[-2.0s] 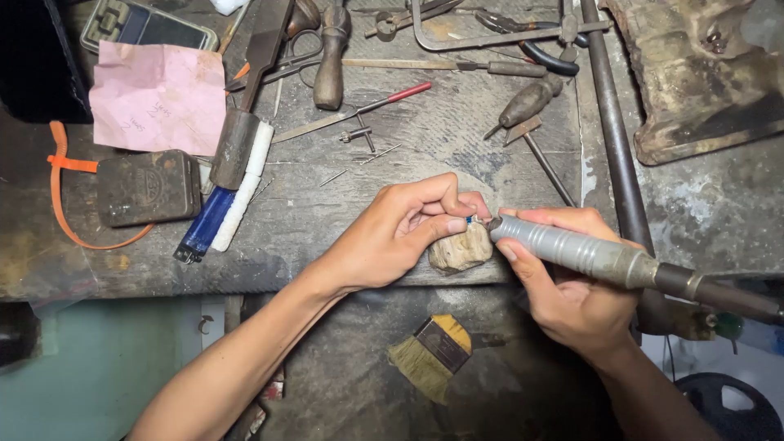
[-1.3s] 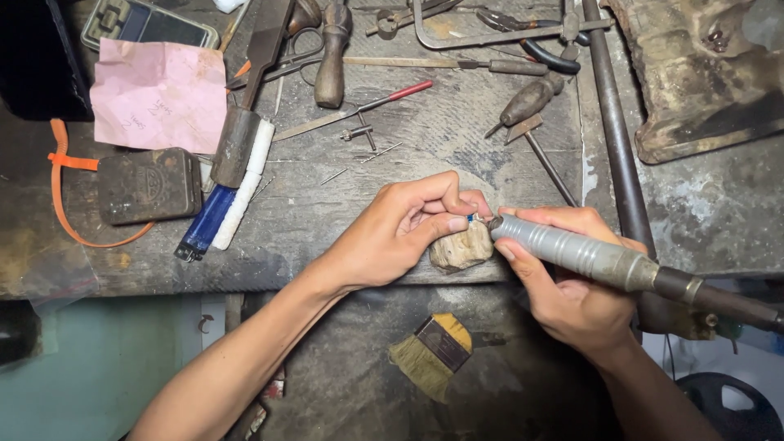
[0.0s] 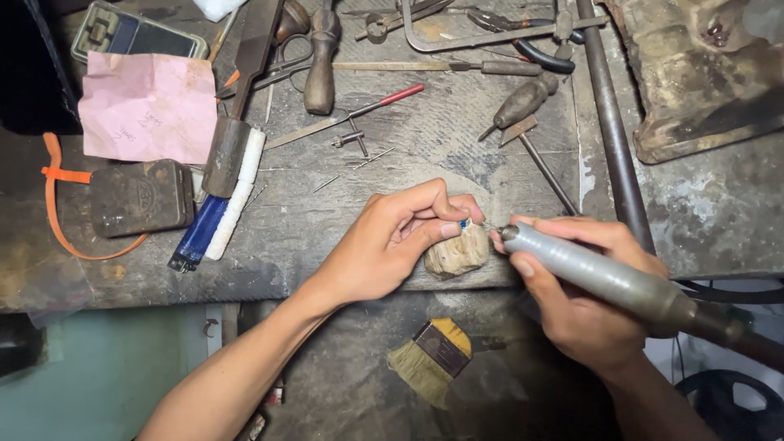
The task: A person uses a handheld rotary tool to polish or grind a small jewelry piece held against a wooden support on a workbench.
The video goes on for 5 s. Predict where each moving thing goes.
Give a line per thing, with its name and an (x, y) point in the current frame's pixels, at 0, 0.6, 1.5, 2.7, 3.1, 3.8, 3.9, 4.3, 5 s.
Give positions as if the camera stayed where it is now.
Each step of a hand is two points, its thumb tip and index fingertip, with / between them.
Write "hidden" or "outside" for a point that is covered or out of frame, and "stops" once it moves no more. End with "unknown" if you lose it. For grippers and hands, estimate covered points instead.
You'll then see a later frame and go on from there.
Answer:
silver rotary tool handpiece: (593, 273) (606, 266) (593, 265) (561, 294) (562, 292) (590, 236) (584, 239) (582, 256) (581, 256)
silver ring with blue stone: (466, 223) (443, 201) (425, 203) (425, 203) (435, 209) (453, 220) (455, 221) (461, 224) (468, 226)
white wax stick: (238, 194) (238, 194) hidden (419, 274) (419, 255) (292, 208) stops
left hand: (457, 223)/(441, 236) (429, 207)/(432, 212) (234, 198)/(261, 132) (441, 234)/(465, 215) (429, 231)/(451, 205) (415, 224)/(451, 199) (448, 223)/(468, 203) (453, 230)/(465, 225) (463, 233)/(477, 221)
right hand: (517, 249)/(548, 224) (549, 252)/(578, 220) (540, 253)/(563, 224) (510, 290)/(525, 258) (511, 289)/(529, 255) (565, 235)/(595, 213) (551, 239)/(580, 216) (541, 252)/(578, 233) (535, 250)/(579, 235)

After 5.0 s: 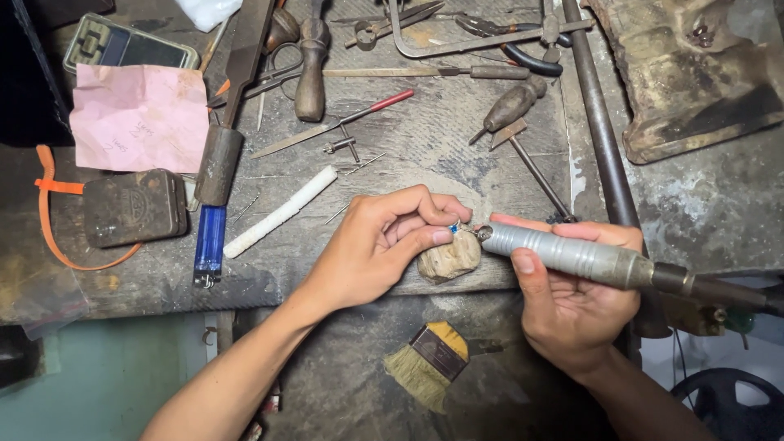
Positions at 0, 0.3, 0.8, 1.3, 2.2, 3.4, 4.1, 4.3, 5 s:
left hand: (450, 234)/(463, 222) (449, 232)/(453, 232) (447, 227)/(431, 240) stops
right hand: (522, 249)/(564, 233) (517, 248)/(556, 232) (495, 248)/(506, 224) (493, 247)/(501, 222) (486, 245)/(497, 223) (481, 244)/(491, 224) (477, 246)/(489, 226) stops

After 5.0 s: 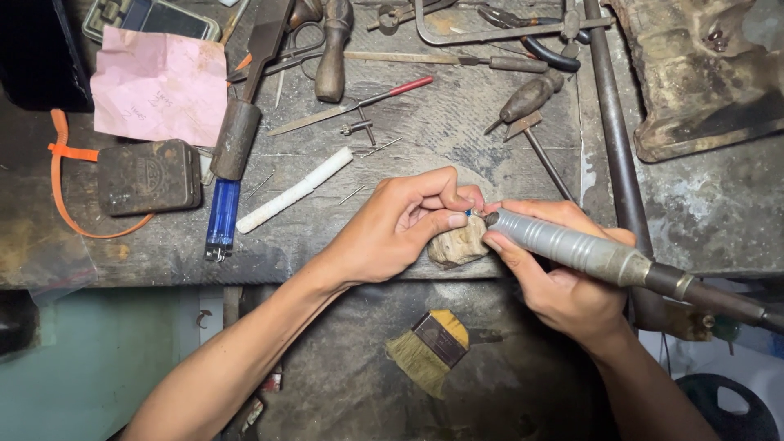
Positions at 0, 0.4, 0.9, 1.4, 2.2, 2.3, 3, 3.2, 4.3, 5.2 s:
silver rotary tool handpiece: (568, 245) (568, 246) (567, 248) (566, 249) (569, 256) (589, 257) (617, 262) (629, 246) (573, 261) (598, 244)
silver ring with blue stone: (469, 212) (469, 212) (470, 213) (469, 213) (472, 211) (471, 210) (458, 202) (450, 201) (416, 192) (450, 204)
white wax stick: (296, 191) (296, 191) (296, 191) (296, 191) (296, 191) (296, 191) (296, 191) (296, 191) (427, 233) (336, 194)
left hand: (465, 215)/(444, 219) (465, 215)/(444, 219) (466, 215)/(444, 219) (465, 215)/(444, 219) (462, 212)/(444, 221) (460, 212)/(443, 219) (453, 208)/(461, 192) (440, 209)/(453, 191) (438, 235)/(442, 212) (395, 219)/(446, 181)
right hand: (487, 231)/(504, 213) (488, 234)/(505, 210) (486, 231)/(501, 212) (485, 232)/(503, 209) (490, 237)/(514, 207) (508, 228)/(531, 204) (572, 242)/(576, 209) (590, 227)/(616, 198) (537, 262)/(552, 230) (566, 238)/(576, 210)

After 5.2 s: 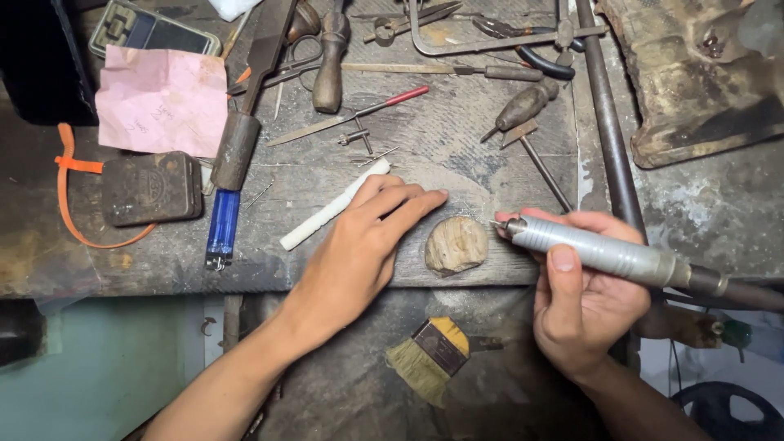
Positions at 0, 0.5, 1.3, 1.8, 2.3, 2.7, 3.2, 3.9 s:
silver rotary tool handpiece: (592, 251) (587, 257) (572, 256) (566, 256) (566, 256) (565, 254) (569, 260) (589, 265)
silver ring with blue stone: (443, 213) (462, 219) (465, 220) (465, 220) (465, 221) (464, 222) (465, 219) (451, 208)
left hand: (390, 228)/(440, 191) (451, 223)/(468, 212) (455, 224)/(455, 226) (456, 220)/(451, 227) (454, 220)/(449, 225) (455, 221)/(448, 226) (452, 219)/(444, 223) (447, 216)/(446, 194)
right hand: (560, 246)/(570, 218) (544, 245)/(564, 230) (526, 244)/(552, 225) (507, 245)/(532, 224) (506, 243)/(526, 222) (506, 243)/(525, 223) (512, 246)/(538, 225) (540, 249)/(568, 226)

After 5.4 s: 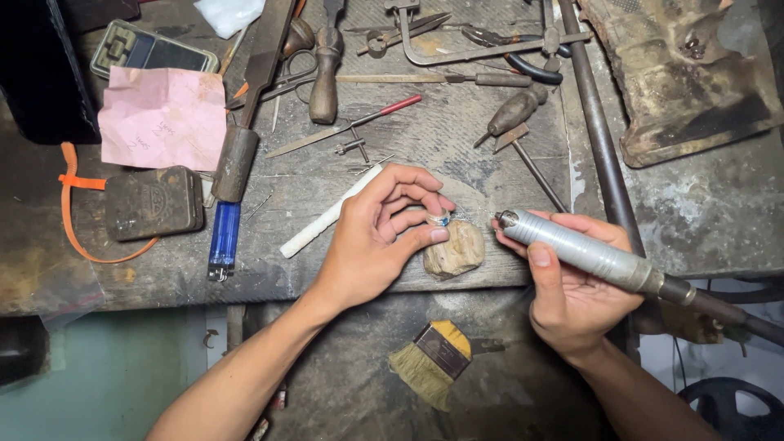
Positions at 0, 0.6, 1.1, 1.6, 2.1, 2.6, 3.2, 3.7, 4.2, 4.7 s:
silver rotary tool handpiece: (581, 251) (580, 251) (582, 250) (581, 247) (577, 246) (578, 244) (549, 270) (553, 265) (582, 249) (575, 216)
silver ring with blue stone: (442, 219) (427, 197) (436, 202) (436, 203) (436, 205) (412, 211) (412, 211) (412, 211) (434, 218) (446, 227)
white wax stick: (330, 213) (330, 213) (330, 213) (330, 213) (330, 213) (330, 213) (424, 225) (374, 203) (312, 189) (312, 189)
left hand: (447, 234)/(436, 190) (433, 213)/(432, 190) (430, 206)/(434, 190) (431, 206)/(433, 192) (435, 221)/(436, 185) (396, 218)/(422, 181) (419, 240)/(420, 221) (379, 212)/(372, 189) (428, 222)/(450, 205) (436, 231)/(452, 220)
right hand: (537, 242)/(562, 221) (539, 242)/(564, 221) (540, 242)/(564, 221) (542, 239)/(567, 220) (535, 237)/(558, 219) (537, 234)/(559, 218) (512, 267)/(527, 240) (514, 263)/(528, 234) (558, 251)/(568, 226) (593, 154)/(561, 213)

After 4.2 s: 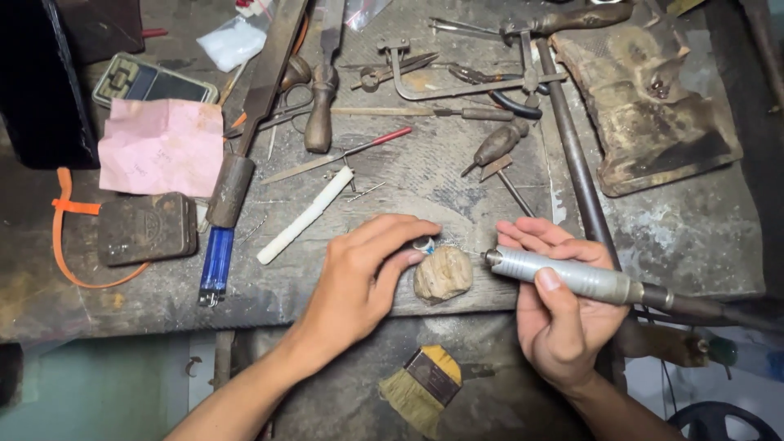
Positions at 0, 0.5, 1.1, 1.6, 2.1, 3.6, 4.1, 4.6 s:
silver rotary tool handpiece: (564, 274) (554, 243) (536, 232) (535, 233) (587, 223) (547, 270) stops
silver ring with blue stone: (424, 245) (435, 253) (435, 250) (434, 248) (435, 247) (443, 250) stops
left hand: (418, 248)/(439, 232) (426, 257)/(441, 246) (429, 256)/(434, 254) (429, 252)/(429, 258) (429, 250)/(441, 243) (436, 250)/(427, 261) stops
right hand: (541, 276)/(550, 252) (569, 187)/(542, 241) (542, 189)/(530, 218) (538, 193)/(529, 217) (560, 218)/(614, 191) (517, 271)/(539, 251) stops

